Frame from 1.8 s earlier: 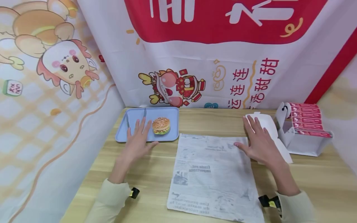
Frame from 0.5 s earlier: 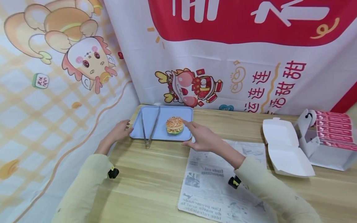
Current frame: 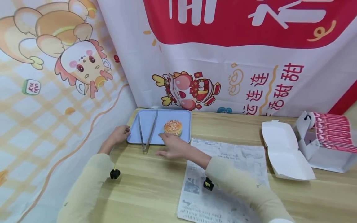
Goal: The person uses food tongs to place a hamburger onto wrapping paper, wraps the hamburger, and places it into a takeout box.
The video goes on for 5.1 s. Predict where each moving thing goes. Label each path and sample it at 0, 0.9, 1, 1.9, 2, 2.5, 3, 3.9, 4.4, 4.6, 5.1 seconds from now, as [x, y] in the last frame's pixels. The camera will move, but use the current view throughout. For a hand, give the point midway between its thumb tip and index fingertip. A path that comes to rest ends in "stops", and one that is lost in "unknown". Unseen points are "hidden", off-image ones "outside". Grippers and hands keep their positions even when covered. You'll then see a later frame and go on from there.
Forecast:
metal food tongs: [147, 131] [147, 127] [147, 127] [150, 126] [149, 125] [146, 120] [152, 118] [173, 115] [185, 123] [188, 125] [186, 129]
right hand: [154, 143] [142, 133] [142, 132] [149, 127] [149, 126] [146, 128] [156, 126] [179, 123] [193, 131] [197, 133] [194, 137]

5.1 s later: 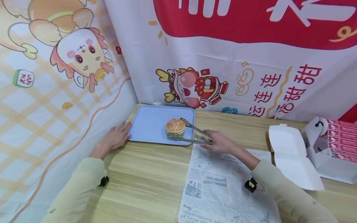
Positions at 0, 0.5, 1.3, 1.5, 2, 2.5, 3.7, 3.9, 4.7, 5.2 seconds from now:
metal food tongs: [193, 133] [193, 133] [203, 132] [206, 132] [217, 139] [235, 151] [258, 190] [259, 190] [259, 191] [273, 191]
sesame bun hamburger: [175, 128] [176, 128] [184, 124] [188, 124] [198, 127] [213, 137] [234, 176] [234, 176] [233, 177] [232, 178]
right hand: [198, 138] [197, 140] [207, 139] [210, 140] [222, 145] [242, 158] [270, 196] [270, 196] [269, 196] [281, 198]

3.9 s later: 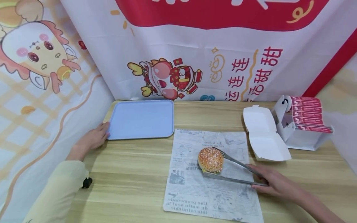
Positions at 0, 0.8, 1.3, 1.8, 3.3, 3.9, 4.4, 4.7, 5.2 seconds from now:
metal food tongs: [235, 170] [235, 171] [247, 169] [240, 154] [174, 117] [161, 114] [155, 117] [152, 120] [150, 121]
right hand: [245, 175] [244, 174] [254, 175] [248, 161] [183, 124] [166, 119] [155, 119] [152, 122] [149, 123]

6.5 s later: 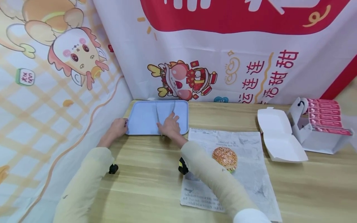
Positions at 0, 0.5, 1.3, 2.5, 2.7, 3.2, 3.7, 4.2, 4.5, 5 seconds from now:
newsprint wrapping paper: [229, 172] [229, 172] [229, 172] [229, 172] [229, 172] [229, 172] [225, 169] [226, 168] [223, 164] [217, 167]
left hand: [124, 125] [140, 114] [174, 121] [197, 152] [197, 151] [188, 147] [184, 146] [189, 148] [190, 146] [186, 142]
right hand: [164, 117] [181, 108] [207, 121] [237, 147] [237, 147] [221, 132] [203, 128] [212, 129] [214, 126] [218, 125]

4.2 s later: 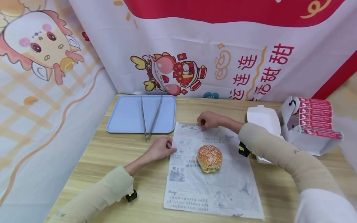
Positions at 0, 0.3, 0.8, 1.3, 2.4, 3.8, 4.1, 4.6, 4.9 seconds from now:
newsprint wrapping paper: [211, 169] [209, 164] [202, 168] [202, 168] [204, 166] stops
left hand: [173, 148] [174, 146] [169, 143] [177, 142] [180, 150] [201, 150] stops
right hand: [199, 128] [201, 125] [205, 125] [205, 128] [207, 134] [216, 124] [222, 133] [231, 182] [229, 185]

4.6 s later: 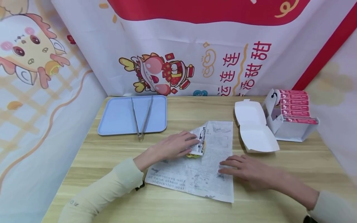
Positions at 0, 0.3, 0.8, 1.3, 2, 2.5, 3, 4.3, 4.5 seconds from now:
newsprint wrapping paper: [198, 162] [198, 161] [198, 160] [193, 156] [192, 154] [193, 152] stops
left hand: [194, 145] [194, 145] [193, 146] [193, 146] [190, 142] [190, 140] [186, 136] [191, 144] [191, 144]
right hand: [223, 173] [221, 176] [217, 171] [208, 154] [204, 145] [203, 139] [200, 137] stops

